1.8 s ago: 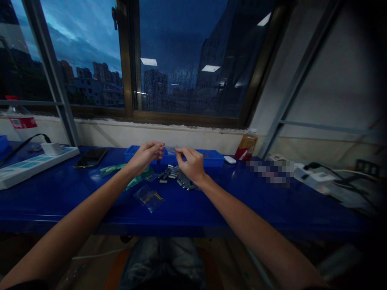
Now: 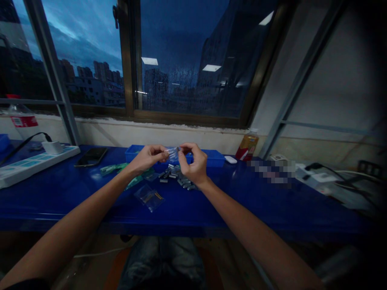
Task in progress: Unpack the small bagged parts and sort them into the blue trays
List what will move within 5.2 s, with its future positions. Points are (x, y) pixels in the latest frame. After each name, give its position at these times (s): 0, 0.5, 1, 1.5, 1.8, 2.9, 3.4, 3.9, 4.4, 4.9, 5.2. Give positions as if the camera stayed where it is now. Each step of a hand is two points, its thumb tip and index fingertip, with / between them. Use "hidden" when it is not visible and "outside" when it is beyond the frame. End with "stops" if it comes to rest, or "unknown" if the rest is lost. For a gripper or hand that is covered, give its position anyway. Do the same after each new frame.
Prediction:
left hand: (170, 154)/(168, 157) (166, 150)/(166, 157) (166, 148)/(168, 152) (168, 150)/(166, 154) (167, 148)/(165, 151) (165, 145)/(163, 147) (166, 147)/(165, 149) (166, 147)/(164, 148) (161, 140)/(167, 150) (167, 153)/(167, 146) (166, 154)/(167, 153)
right hand: (181, 153)/(180, 148) (180, 151)/(179, 142) (179, 151)/(179, 141) (177, 152)/(178, 143) (177, 151)/(176, 145) (174, 153)/(172, 156) (170, 157)/(169, 158) (169, 157)/(169, 160) (176, 156)/(171, 154) (174, 152)/(173, 154) (173, 155)/(173, 155)

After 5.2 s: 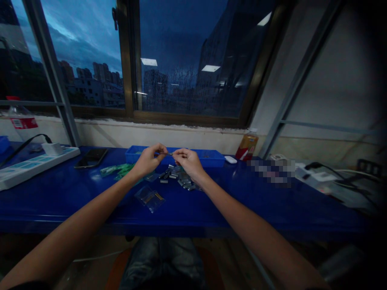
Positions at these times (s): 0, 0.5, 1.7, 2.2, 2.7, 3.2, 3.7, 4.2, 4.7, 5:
small clear plastic bag: (170, 152) (170, 151) (172, 151) (172, 152) (172, 155) (196, 145) (209, 153) hidden hidden hidden
small silver metal sleeve: (164, 181) (164, 181) (164, 181) (164, 181) (164, 181) (164, 181) (164, 180) (168, 161) stops
left hand: (166, 154)/(167, 154) (162, 152)/(167, 152) (170, 156)/(171, 154) (168, 156)/(169, 150) (166, 155)/(168, 154) (167, 165)/(167, 164) (166, 181)/(166, 179) (165, 161)/(167, 157) (167, 161)/(169, 158) (167, 158)/(166, 161)
right hand: (173, 155)/(173, 155) (173, 153)/(173, 156) (173, 155)/(172, 155) (175, 159)/(174, 162) (171, 162)/(169, 158) (196, 148)/(195, 148) (213, 148)/(216, 149) (173, 162)/(171, 156) (170, 160)/(169, 162) (171, 161)/(169, 158)

